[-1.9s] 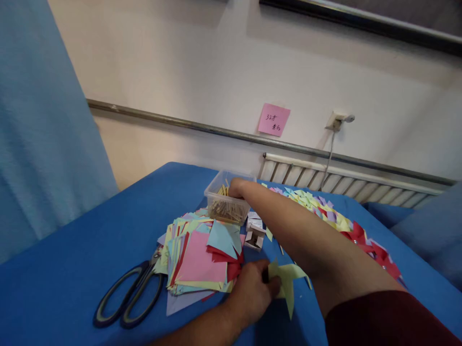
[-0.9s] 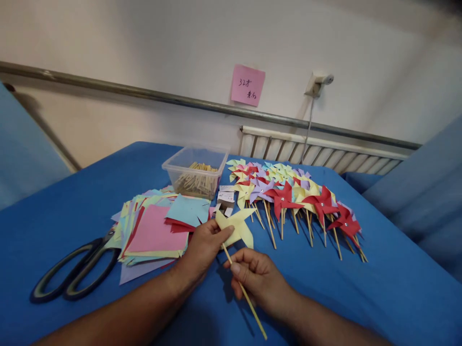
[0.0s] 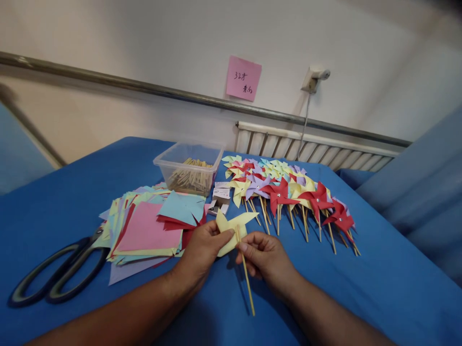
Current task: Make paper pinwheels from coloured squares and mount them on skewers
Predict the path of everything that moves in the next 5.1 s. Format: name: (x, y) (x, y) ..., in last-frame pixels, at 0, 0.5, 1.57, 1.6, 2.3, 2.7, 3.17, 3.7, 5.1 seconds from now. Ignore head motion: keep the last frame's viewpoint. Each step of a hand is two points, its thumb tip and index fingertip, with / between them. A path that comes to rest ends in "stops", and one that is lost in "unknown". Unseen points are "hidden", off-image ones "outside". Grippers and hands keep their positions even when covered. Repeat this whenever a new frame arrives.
right hand: (238, 242)/(239, 250) (235, 248)/(240, 256) (235, 246)/(243, 254) (235, 246)/(243, 254) (236, 246)/(243, 254) (237, 244)/(243, 256) (236, 247)/(242, 256) (234, 250)/(243, 255) (235, 249)/(247, 257)

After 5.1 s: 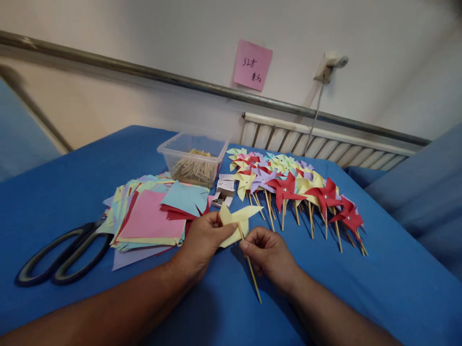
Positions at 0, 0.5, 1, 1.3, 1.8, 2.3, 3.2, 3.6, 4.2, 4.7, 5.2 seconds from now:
left hand: (242, 224)/(236, 222) (241, 223)/(235, 221) (240, 224)/(234, 222) (239, 223)/(235, 219) (237, 225)/(232, 225) (238, 224)/(233, 222) (238, 225)/(228, 227) (238, 226)/(227, 230) (238, 227)/(229, 230) (238, 227)/(233, 228) (238, 228)/(233, 227)
right hand: (239, 241)/(249, 249) (237, 244)/(250, 250) (237, 246)/(249, 249) (240, 248)/(246, 240) (243, 243)/(238, 226) (244, 240)/(239, 227) (243, 243)/(238, 229) (243, 246)/(237, 231) (243, 247)/(238, 231) (248, 246)/(237, 232) (248, 248)/(237, 233)

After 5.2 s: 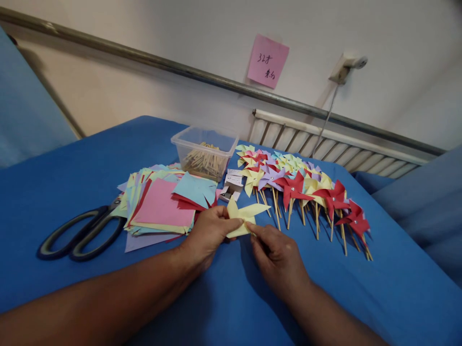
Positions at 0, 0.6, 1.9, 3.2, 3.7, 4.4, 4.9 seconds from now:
yellow paper pinwheel: (242, 217) (243, 216) (248, 206) (238, 203) (238, 198) (239, 192) (272, 180)
wooden skewer: (263, 257) (264, 256) (261, 245) (251, 232) (248, 234) (248, 229) (275, 214)
left hand: (246, 221)/(240, 219) (247, 219)/(239, 216) (235, 199)/(242, 209) (241, 204)/(236, 200) (247, 203)/(238, 199) (250, 207)/(240, 201) (244, 205)/(239, 201)
right hand: (255, 241)/(244, 226) (255, 240)/(245, 225) (255, 233)/(253, 230) (243, 226)/(247, 229) (240, 229)/(246, 234) (242, 225)/(247, 228) (277, 212)/(279, 219)

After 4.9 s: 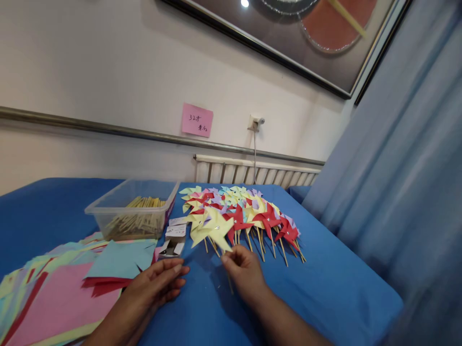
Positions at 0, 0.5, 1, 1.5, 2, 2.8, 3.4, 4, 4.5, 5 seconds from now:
yellow paper pinwheel: (215, 228) (253, 222) (253, 223) (252, 227) stops
wooden skewer: (224, 261) (259, 249) (259, 250) (259, 257) stops
light blue slit paper square: (123, 259) (123, 259) (123, 259) (123, 259) (123, 259) (132, 262) (125, 256) (152, 263) (178, 279) (183, 271)
left hand: (187, 267)/(184, 262) (188, 268)/(185, 267) (190, 270)/(187, 270) (196, 294)/(195, 290) (172, 268)/(175, 256) (128, 284)/(138, 259) (122, 262)/(115, 277) (144, 252)/(141, 251) (171, 267)/(167, 263) (171, 272)/(184, 260)
right hand: (224, 258)/(228, 265) (258, 246)/(260, 252) (262, 243)/(263, 248) (211, 289)/(205, 282) unknown

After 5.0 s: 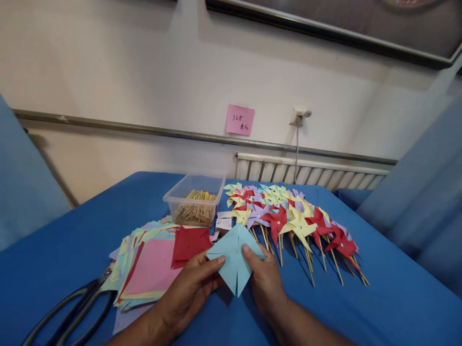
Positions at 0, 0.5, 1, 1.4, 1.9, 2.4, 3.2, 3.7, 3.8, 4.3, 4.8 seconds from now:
light blue slit paper square: (236, 257) (225, 258) (217, 253) (218, 255) (220, 255) stops
left hand: (227, 255)/(236, 247) (223, 248)/(230, 246) (218, 246)/(222, 239) (220, 251)/(226, 244) (224, 250)/(229, 249) (230, 262)/(232, 253) (230, 262)/(229, 253) (230, 260)/(230, 253) (231, 260)/(231, 254) (231, 261)/(230, 257) (231, 260)/(233, 251)
right hand: (245, 246)/(239, 245) (240, 250)/(235, 257) (231, 276)/(225, 262) (230, 266)/(229, 274) (230, 268)/(231, 275) (231, 268)/(233, 276) (230, 268)/(232, 278) (230, 267)/(230, 277) (230, 267)/(230, 277) (230, 266)/(231, 278) (230, 266)/(234, 279)

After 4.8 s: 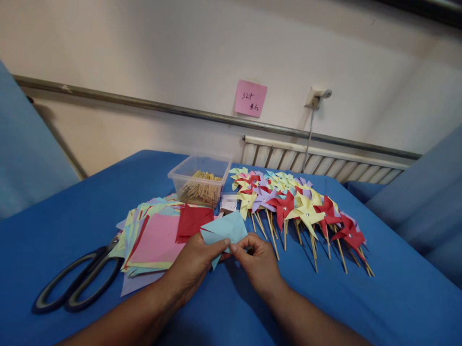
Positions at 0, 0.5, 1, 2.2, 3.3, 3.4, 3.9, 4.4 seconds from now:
light blue slit paper square: (224, 235) (231, 248) (233, 251) (231, 238) stops
left hand: (234, 239)/(236, 231) (236, 247)/(240, 241) (237, 247)/(239, 246) (233, 236)/(237, 240) (233, 237)/(225, 256) (234, 238)/(224, 256) stops
right hand: (232, 245)/(236, 257) (238, 240)/(240, 230) (234, 243)/(238, 235) (244, 232)/(247, 224) (233, 242)/(240, 250) stops

